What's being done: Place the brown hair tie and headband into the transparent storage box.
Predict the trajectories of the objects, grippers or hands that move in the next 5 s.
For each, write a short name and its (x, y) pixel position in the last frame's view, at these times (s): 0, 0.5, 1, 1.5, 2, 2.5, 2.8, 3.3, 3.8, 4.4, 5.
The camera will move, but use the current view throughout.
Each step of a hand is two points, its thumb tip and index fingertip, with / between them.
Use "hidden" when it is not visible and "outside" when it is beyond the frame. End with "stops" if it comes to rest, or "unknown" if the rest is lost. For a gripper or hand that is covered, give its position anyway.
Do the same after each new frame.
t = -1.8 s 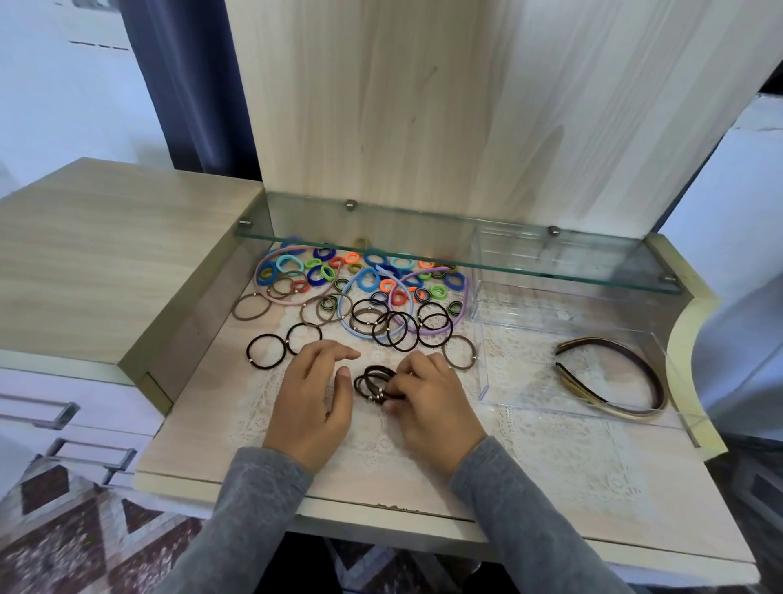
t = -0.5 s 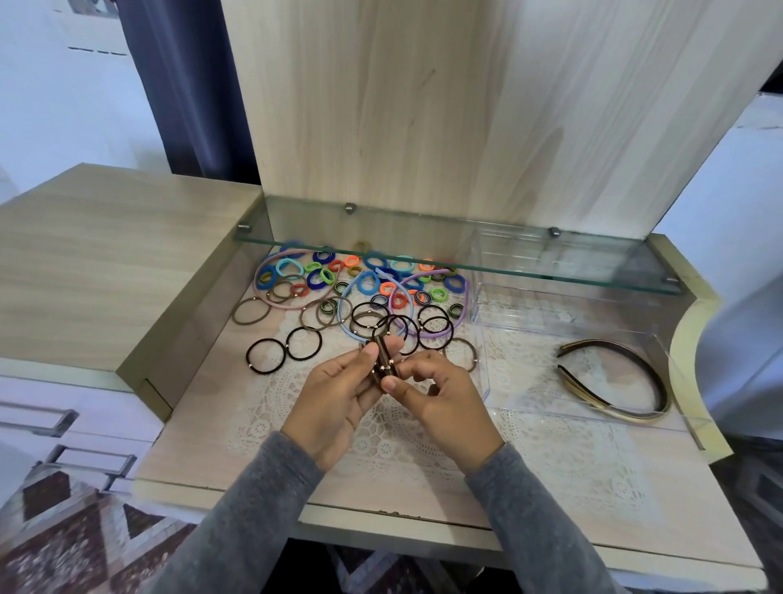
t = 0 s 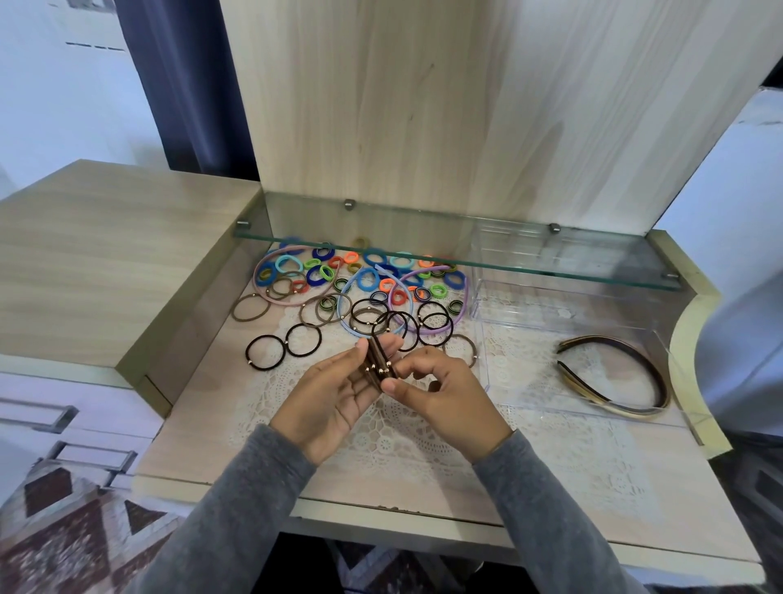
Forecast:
bunch of dark brown hair ties: (378, 361) (380, 367) (375, 368) (377, 365) (382, 358) (388, 360) (387, 356) (442, 321) (500, 339) (501, 362) (498, 373)
left hand: (364, 341)/(395, 339) (375, 352)/(398, 346) (368, 347)/(392, 341) (365, 342)/(391, 336) (378, 334)/(399, 327) (381, 340)/(403, 334) (382, 329)/(405, 321) (439, 297)/(441, 307) (501, 319)/(478, 322) (499, 346)/(490, 336) (499, 360)/(497, 354)
right hand: (378, 384)/(385, 377) (379, 380)/(383, 380) (383, 378)/(380, 374) (387, 380)/(386, 363) (393, 366)/(390, 361) (389, 371)/(388, 360) (383, 382)/(380, 362) (443, 347)/(447, 333) (512, 376)/(513, 366) (506, 387)/(501, 388) (519, 375)/(502, 381)

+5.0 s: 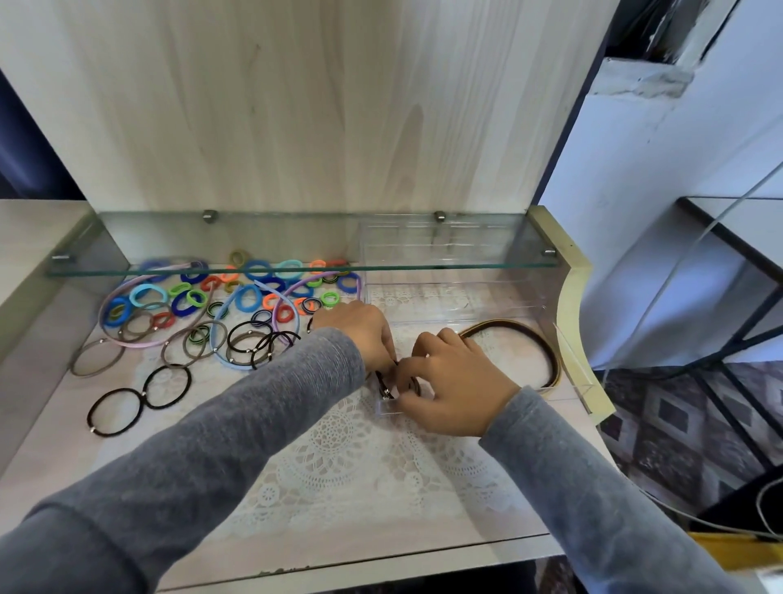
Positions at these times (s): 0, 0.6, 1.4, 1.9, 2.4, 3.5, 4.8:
left hand: (395, 366)/(393, 360) (394, 356)/(381, 351) (401, 355)/(393, 354) (385, 337)/(382, 346) (381, 349)/(390, 346) (379, 354)/(393, 345) (208, 398)/(205, 368)
right hand: (401, 388)/(396, 391) (399, 368)/(397, 363) (412, 359)/(408, 361) (418, 358)/(411, 367) (433, 363)/(417, 374) (433, 361)/(408, 367) (296, 378)/(301, 361)

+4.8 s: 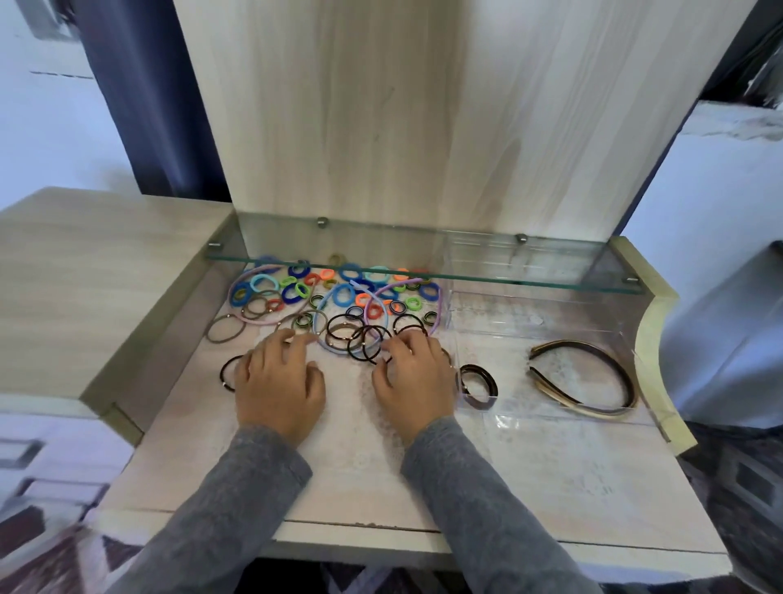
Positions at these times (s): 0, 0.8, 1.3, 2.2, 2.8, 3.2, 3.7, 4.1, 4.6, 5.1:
bunch of black and brown hair ties: (232, 374) (249, 375) (277, 381) (307, 384) stops
black hair tie: (280, 354) (280, 354) (280, 354) (280, 354) (273, 352) (289, 370) (302, 379) hidden hidden hidden
black hair tie: (365, 343) (365, 343) (366, 337) (309, 376) hidden hidden hidden hidden hidden hidden
black hair tie: (377, 344) (377, 344) (377, 344) (377, 344) (377, 344) (364, 342) (370, 346) (348, 352) (308, 378) hidden
left hand: (308, 373)/(303, 349) (225, 388)/(239, 372) (268, 401)/(271, 397) (261, 360)/(275, 349) (265, 365)/(268, 362) (287, 383)/(290, 385) (296, 393)/(302, 390) (248, 343)/(262, 337) (257, 334)/(274, 329) (260, 344)/(267, 342)
right hand: (380, 365)/(384, 352) (366, 365)/(371, 359) (379, 350)/(379, 343) (335, 382)/(322, 377) (346, 364)/(342, 353) (352, 358)/(365, 350) (359, 362)/(368, 359) (342, 358)/(342, 350) (332, 385)/(320, 381) (377, 357)/(387, 346)

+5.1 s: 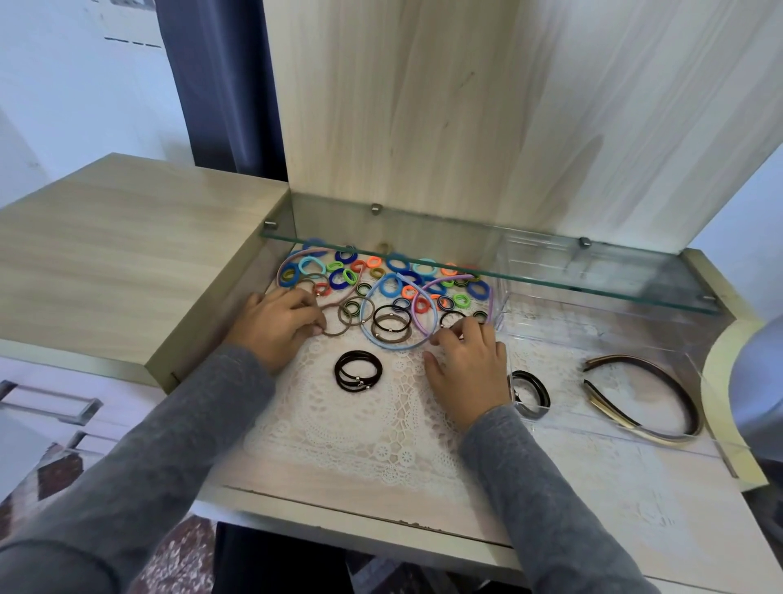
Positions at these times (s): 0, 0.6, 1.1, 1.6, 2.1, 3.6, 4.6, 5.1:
bunch of black and brown hair ties: (357, 371) (357, 371) (362, 372) (358, 372) (362, 373) (398, 356) stops
light brown hair tie: (334, 321) (354, 344) (364, 366) hidden hidden hidden hidden hidden
left hand: (315, 328)/(321, 326) (350, 352)/(351, 354) (351, 359)/(359, 354) (317, 353)/(318, 338) (312, 364)/(319, 345) (387, 337)/(411, 333) stops
right hand: (431, 354)/(441, 344) (425, 372)/(425, 363) (417, 372)/(417, 360) (370, 381)/(364, 364) (374, 387)/(376, 380) (400, 371)/(403, 364) (400, 371)/(400, 363) (404, 366)/(403, 357)

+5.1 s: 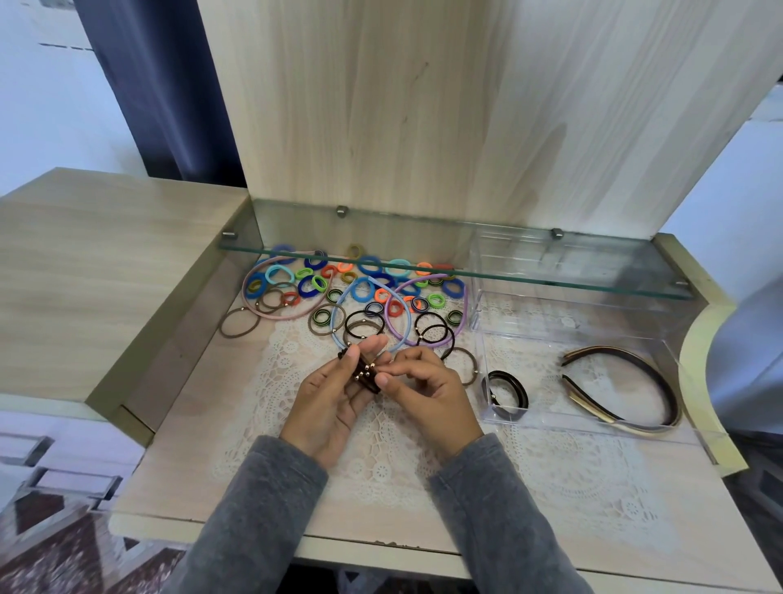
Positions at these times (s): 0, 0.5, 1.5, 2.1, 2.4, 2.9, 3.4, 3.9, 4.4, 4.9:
bunch of black and brown hair ties: (365, 371) (357, 366) (503, 346) (544, 383) (547, 389) (546, 392) (548, 401) stops
left hand: (356, 350)/(381, 339) (328, 336)/(381, 337) (506, 330)/(473, 338) (545, 366)/(529, 354) (548, 379)/(530, 366) (542, 388)/(528, 370) (531, 351)/(543, 358) (521, 359)/(541, 366) (518, 367)/(539, 367) (517, 367)/(539, 364)
right hand: (373, 377)/(372, 367) (368, 388)/(360, 377) (533, 372)/(534, 370) (554, 414)/(558, 418) (551, 407)/(555, 414) (549, 408)/(557, 415) (607, 378)/(580, 384) (585, 381)/(565, 384) (586, 384)/(572, 388) (596, 375)/(580, 379)

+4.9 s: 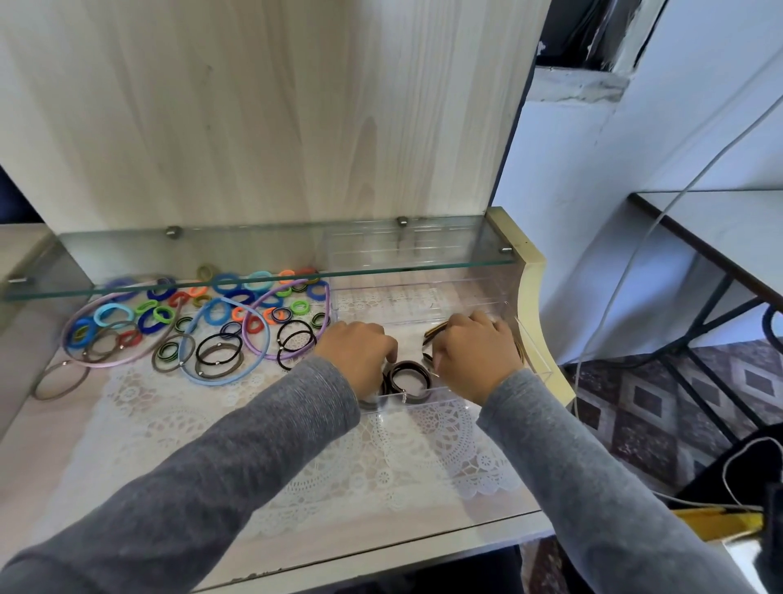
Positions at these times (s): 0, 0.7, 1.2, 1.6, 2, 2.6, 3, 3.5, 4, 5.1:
black hair tie: (219, 349) (219, 349) (219, 349) (219, 349) (219, 349) (219, 349) (219, 349) (211, 352) (205, 410) (208, 409)
black hair tie: (297, 349) (297, 349) (297, 349) (297, 349) (297, 349) (297, 349) (297, 349) (292, 340) (230, 365) (209, 407)
left hand: (376, 356)/(399, 348) (365, 351)/(388, 347) (351, 346)/(371, 348) (349, 349)/(379, 335) (273, 365)/(283, 337) (197, 358)/(203, 353) (213, 356)/(212, 349) (196, 370)/(203, 368) (187, 428)/(200, 428) (96, 406)/(99, 396)
right hand: (440, 347)/(433, 354) (417, 361)/(406, 365) (413, 362)/(399, 350) (421, 360)/(401, 344) (340, 350)/(329, 331) (276, 367)/(298, 357) (287, 366)/(293, 359) (288, 357)/(290, 354) (248, 375)/(243, 370) (226, 358)/(235, 352)

